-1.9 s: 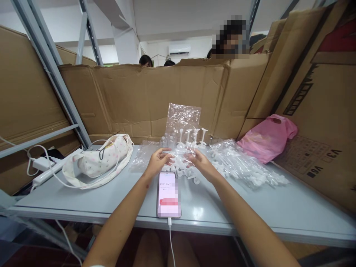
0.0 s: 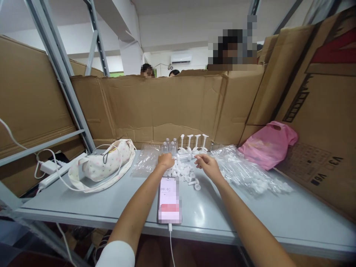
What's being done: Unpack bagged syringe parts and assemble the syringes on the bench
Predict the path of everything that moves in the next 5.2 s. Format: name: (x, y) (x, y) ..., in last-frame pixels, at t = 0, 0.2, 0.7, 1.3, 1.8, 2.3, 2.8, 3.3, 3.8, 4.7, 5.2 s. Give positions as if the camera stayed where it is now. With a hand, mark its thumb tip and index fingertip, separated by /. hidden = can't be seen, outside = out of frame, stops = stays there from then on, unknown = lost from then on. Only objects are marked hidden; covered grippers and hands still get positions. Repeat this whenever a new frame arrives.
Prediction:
clear syringe barrel: (186, 158) (187, 157) (184, 157) (185, 160) (184, 164) (182, 162) (180, 167) (184, 163) stops
white syringe plunger: hidden hidden hidden hidden (200, 154) (198, 156) (198, 164) (204, 159) stops
left hand: (174, 159)/(173, 158) (174, 156)/(174, 157) (176, 159)/(178, 152) (178, 169)/(176, 163) (179, 171)/(175, 173) unknown
right hand: (197, 156)/(195, 158) (197, 157)/(195, 158) (189, 164)/(188, 153) (189, 160)/(188, 161) (192, 157)/(189, 161) (192, 158)/(191, 160) (183, 166)/(187, 165) (190, 162)/(190, 158) (192, 161)/(190, 160) stops

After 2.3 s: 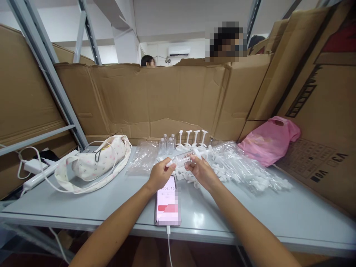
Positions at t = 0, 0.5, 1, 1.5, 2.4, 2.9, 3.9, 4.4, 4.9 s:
white syringe plunger: (198, 154) (197, 162) (204, 156) (203, 157) (203, 156) (204, 155) (204, 155) (204, 156) (201, 158)
right hand: (191, 156)/(190, 157) (182, 164)/(186, 163) (189, 160)/(189, 156) (191, 159)/(190, 158) (190, 159)/(189, 157) (192, 157)/(191, 156) (190, 158)/(187, 158) (191, 158)/(191, 156) (185, 164)/(185, 157)

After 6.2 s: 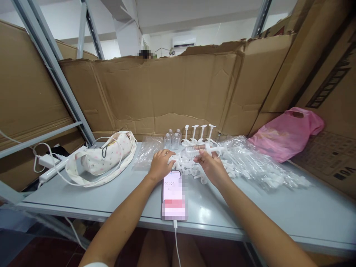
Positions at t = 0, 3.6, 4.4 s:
white syringe plunger: (214, 150) (212, 135) (212, 135)
clear plastic bag: hidden (257, 165) (191, 146)
left hand: (175, 161)/(176, 154) (175, 159)/(177, 158) (199, 174)/(201, 155)
right hand: (201, 150)/(203, 149) (260, 151)/(260, 152) (206, 141)/(205, 144)

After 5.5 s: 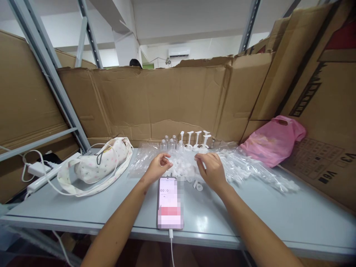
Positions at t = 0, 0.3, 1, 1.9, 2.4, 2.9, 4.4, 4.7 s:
clear plastic bag: (182, 160) (186, 161) (184, 169) (190, 148) (198, 148) (207, 145) (209, 142) (197, 147)
clear syringe barrel: (182, 157) (187, 157) (186, 164) (184, 156) (179, 161) (172, 162) (178, 155) (178, 153)
left hand: (172, 164)/(171, 160) (173, 163)/(171, 165) (183, 181)/(188, 166) (173, 161)/(174, 155) (164, 161)/(166, 157) (157, 154)/(158, 153) (170, 157)/(168, 151) (166, 152)/(168, 148)
right hand: (199, 160)/(194, 161) (203, 157)/(198, 157) (196, 164)/(190, 164) (203, 152)/(201, 153) (213, 149)/(213, 148) (223, 146)/(222, 143) (233, 150)/(235, 147) (216, 151)/(218, 148)

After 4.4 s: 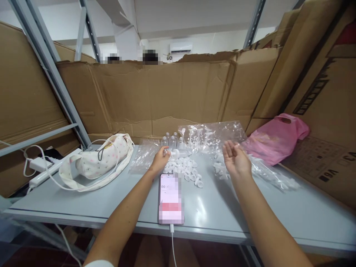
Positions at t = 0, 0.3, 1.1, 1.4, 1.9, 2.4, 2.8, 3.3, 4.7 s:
clear plastic bag: (210, 139) (199, 144) (199, 137) (193, 134) (196, 127) (185, 134) (184, 134) (183, 135) (188, 201)
clear syringe barrel: (179, 152) (179, 150) (183, 154) (180, 155) (182, 155) (181, 155) (182, 157) (181, 160) (184, 159)
left hand: (171, 153)/(169, 148) (167, 148)/(169, 145) (173, 158)/(173, 151) (169, 153)/(167, 147) (175, 157)/(175, 157) (174, 156)/(173, 148) (176, 159)/(172, 154) (175, 160)/(171, 147) (174, 155)/(179, 156)
right hand: (234, 147)/(237, 144) (217, 148)/(219, 145) (209, 147)/(208, 139) (194, 157)/(191, 155) (199, 157)/(195, 144) (190, 159)/(191, 153) (192, 158)/(191, 155) (193, 160)/(192, 156) (192, 155)/(193, 159)

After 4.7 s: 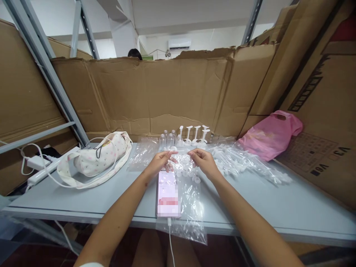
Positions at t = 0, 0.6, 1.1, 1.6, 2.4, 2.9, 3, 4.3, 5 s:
clear plastic bag: (185, 197) (182, 151) (185, 138) (147, 135) (143, 153) stops
clear syringe barrel: (181, 156) (181, 155) (182, 155) (189, 148) (187, 151) (184, 153) (184, 154) (182, 150) (187, 154)
left hand: (172, 152)/(177, 153) (173, 155)/(175, 155) (171, 154)/(171, 154) (135, 144)/(134, 140) (170, 154)/(169, 144) (174, 158)/(176, 153) (174, 156)/(176, 152) (175, 156)/(176, 144) (177, 161)/(177, 156)
right hand: (189, 151)/(191, 156) (192, 151)/(192, 154) (194, 150)/(194, 151) (201, 145)/(197, 146) (199, 147)/(197, 149) (194, 156)/(191, 153) (195, 157)/(191, 153) (187, 159)/(185, 148) (197, 148)/(196, 152)

